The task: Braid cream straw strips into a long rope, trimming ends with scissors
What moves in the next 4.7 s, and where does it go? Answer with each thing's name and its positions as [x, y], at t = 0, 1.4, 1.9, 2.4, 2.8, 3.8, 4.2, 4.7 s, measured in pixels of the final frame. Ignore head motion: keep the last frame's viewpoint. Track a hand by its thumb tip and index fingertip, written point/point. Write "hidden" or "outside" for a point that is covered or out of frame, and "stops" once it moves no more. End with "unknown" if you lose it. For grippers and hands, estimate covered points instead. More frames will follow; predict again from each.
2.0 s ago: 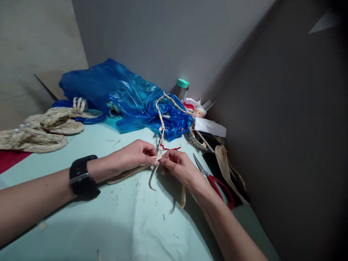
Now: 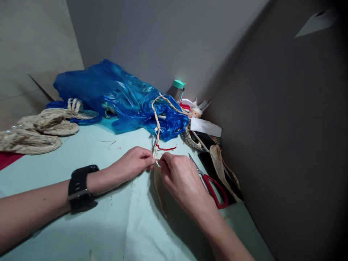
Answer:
wide cream straw strip: [219, 165] [219, 165] [219, 165] [219, 165] [219, 165] [225, 166] [166, 179] [163, 177]
left hand: [156, 162]/[150, 170] [148, 162]/[143, 175] [150, 152]/[147, 162] [157, 159]/[155, 164] [156, 161]/[155, 163] [156, 160]/[156, 163] [154, 161]/[154, 156] [157, 159]/[158, 160]
right hand: [163, 163]/[163, 171] [154, 161]/[155, 173] [151, 156]/[151, 167] [153, 161]/[151, 172] [158, 168]/[157, 163] [222, 144]/[222, 147] [166, 154]/[166, 155] [160, 157]/[164, 161]

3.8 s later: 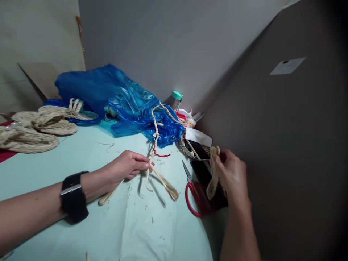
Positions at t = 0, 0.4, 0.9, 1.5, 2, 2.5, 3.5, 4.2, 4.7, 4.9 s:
wide cream straw strip: [214, 174] [164, 183] [159, 182] [161, 185] [161, 183] [164, 182] [155, 185] [215, 155] [207, 159] [207, 159]
left hand: [153, 166]/[153, 168] [152, 166]/[151, 161] [154, 165]/[155, 165] [154, 165]/[154, 168] [154, 166]/[151, 170] [153, 166]/[151, 170] [154, 168]/[152, 171] [152, 169]/[148, 173] [156, 164]/[151, 169] [156, 164]/[151, 168]
right hand: [212, 154]/[212, 157] [164, 161]/[164, 161] [158, 162]/[160, 167] [162, 161]/[162, 167] [153, 170]/[153, 169] [158, 164]/[156, 165] [153, 168]/[151, 171] [213, 147]/[220, 159] [173, 171]/[161, 162] [150, 192]/[142, 195]

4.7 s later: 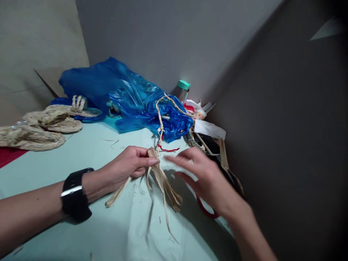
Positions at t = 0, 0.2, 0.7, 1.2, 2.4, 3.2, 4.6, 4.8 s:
narrow cream straw strip: [160, 183] [155, 180] [196, 170] [167, 190] [164, 201] hidden hidden hidden
left hand: [162, 160]/[157, 166] [162, 160]/[157, 165] [159, 158]/[164, 159] [160, 159]/[162, 147] [161, 160]/[161, 153] [158, 166]/[157, 173] [155, 167]/[151, 174] [156, 171]/[150, 183]
right hand: [182, 168]/[167, 158] [156, 191]/[147, 194] [193, 156]/[193, 152] [164, 177]/[167, 186] [161, 161]/[155, 168] [156, 179]/[152, 184] [159, 166]/[162, 181] [161, 168]/[168, 181]

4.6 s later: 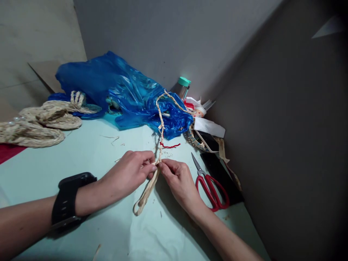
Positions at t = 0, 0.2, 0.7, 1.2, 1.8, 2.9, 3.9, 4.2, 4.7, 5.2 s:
left hand: [156, 164]/[152, 171] [157, 168]/[151, 179] [160, 181]/[158, 190] [150, 185]/[160, 181] [161, 163]/[162, 165] [161, 164]/[158, 173] [158, 166]/[158, 174] [158, 175]/[155, 190] [161, 172]/[152, 188] [161, 172]/[160, 155]
right hand: [160, 163]/[163, 177] [162, 165]/[168, 178] [161, 163]/[165, 178] [161, 163]/[151, 167] [160, 165]/[156, 180] [155, 182]/[152, 182] [162, 167]/[164, 181] [162, 169]/[159, 182] [161, 169]/[158, 181] [160, 168]/[152, 175]

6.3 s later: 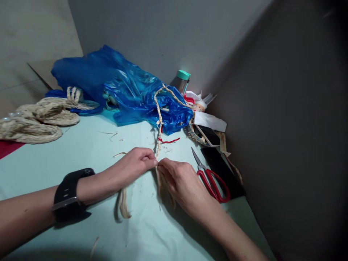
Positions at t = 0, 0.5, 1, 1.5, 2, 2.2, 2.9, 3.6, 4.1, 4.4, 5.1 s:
left hand: [159, 162]/[154, 168] [160, 161]/[157, 167] [163, 162]/[158, 164] [155, 162]/[153, 169] [157, 176]/[159, 183] [159, 164]/[151, 177] [162, 165]/[160, 167] [158, 165]/[156, 174] [160, 171]/[158, 175] [159, 170]/[152, 177] [159, 183]/[154, 194]
right hand: [163, 169]/[163, 179] [156, 176]/[155, 182] [159, 161]/[155, 165] [159, 161]/[166, 178] [157, 161]/[154, 175] [157, 162]/[154, 176] [162, 171]/[159, 170] [156, 177]/[154, 183] [157, 161]/[158, 176] [156, 163]/[159, 177] [155, 164]/[149, 172]

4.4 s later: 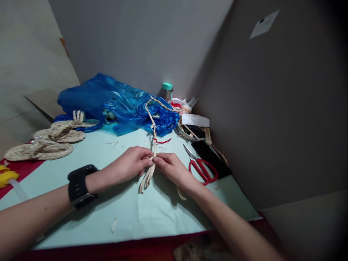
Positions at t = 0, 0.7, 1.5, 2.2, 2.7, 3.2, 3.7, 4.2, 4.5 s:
left hand: [156, 163]/[152, 169] [157, 172]/[155, 183] [155, 162]/[155, 170] [153, 164]/[152, 172] [153, 162]/[155, 168] [154, 159]/[160, 158] [155, 163]/[152, 168] [153, 165]/[154, 166] [153, 164]/[155, 164]
right hand: [153, 158]/[157, 169] [152, 158]/[149, 165] [159, 165]/[150, 171] [158, 163]/[161, 172] [147, 178]/[154, 187] [155, 159]/[157, 168] [165, 155]/[164, 157] [174, 145]/[172, 145] [161, 153]/[164, 168]

